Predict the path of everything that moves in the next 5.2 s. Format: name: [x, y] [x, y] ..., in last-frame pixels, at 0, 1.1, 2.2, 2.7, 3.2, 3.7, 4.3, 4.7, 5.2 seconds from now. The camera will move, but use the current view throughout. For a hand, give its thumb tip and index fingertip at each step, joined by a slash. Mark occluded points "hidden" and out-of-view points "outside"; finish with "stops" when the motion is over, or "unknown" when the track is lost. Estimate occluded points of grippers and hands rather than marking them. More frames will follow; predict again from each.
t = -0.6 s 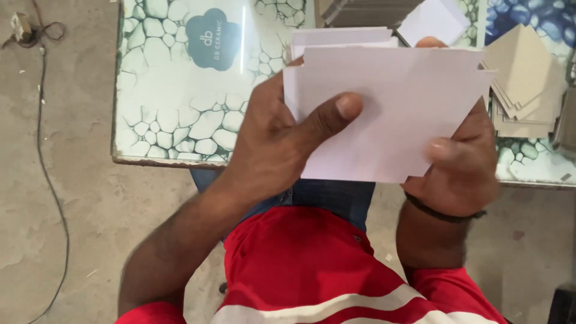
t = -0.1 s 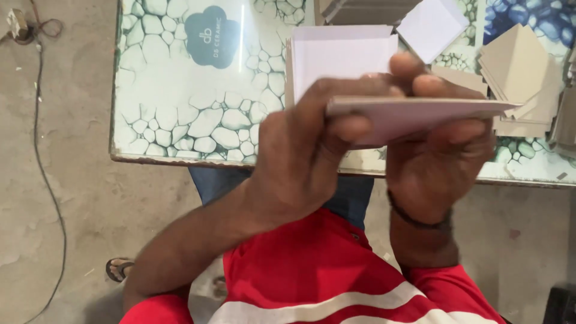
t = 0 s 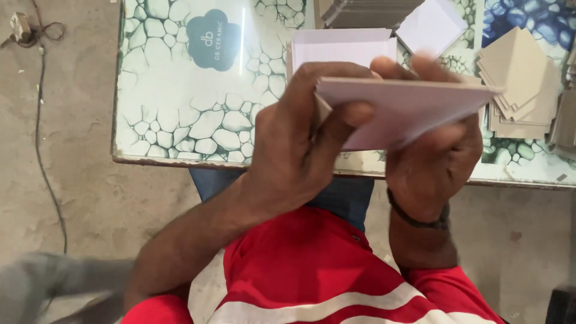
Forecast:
white notched cardboard box blank: [400, 108] [413, 80] [343, 81] [343, 81] hidden hidden hidden hidden hidden
white notched cardboard box blank: [453, 84] [453, 84] [453, 84] [450, 93] [422, 96] [417, 87] [380, 123] [420, 71] [411, 74]
left hand: [351, 111]/[351, 81] [358, 85]/[347, 43] [260, 100]/[261, 96] [258, 125]/[260, 118] [370, 100]/[357, 53] [306, 111]/[338, 49] [351, 97]/[363, 53] [346, 89]/[314, 25] [347, 65]/[343, 37]
right hand: [455, 137]/[430, 73] [466, 96]/[465, 44] [455, 81]/[497, 57] [426, 103]/[490, 64] [451, 120]/[458, 85] [502, 114]/[461, 56] [438, 95]/[459, 66] [449, 93]/[497, 34] [453, 98]/[464, 51]

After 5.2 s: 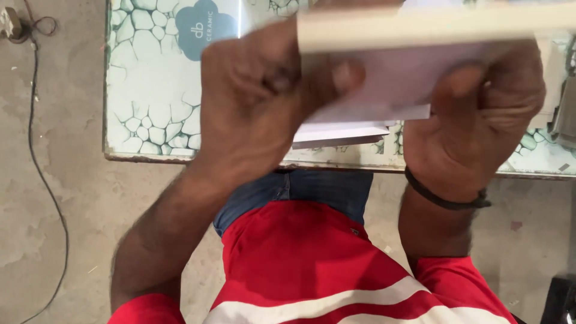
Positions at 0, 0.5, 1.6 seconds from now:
white notched cardboard box blank: [409, 65] [347, 84] hidden
stack of folded white cardboard box blanks: [340, 131] [340, 131] [267, 35]
left hand: [341, 56]/[337, 26] [300, 46]/[287, 1] outside
right hand: [455, 90]/[469, 39] [393, 70]/[416, 25] [276, 51]/[295, 23]

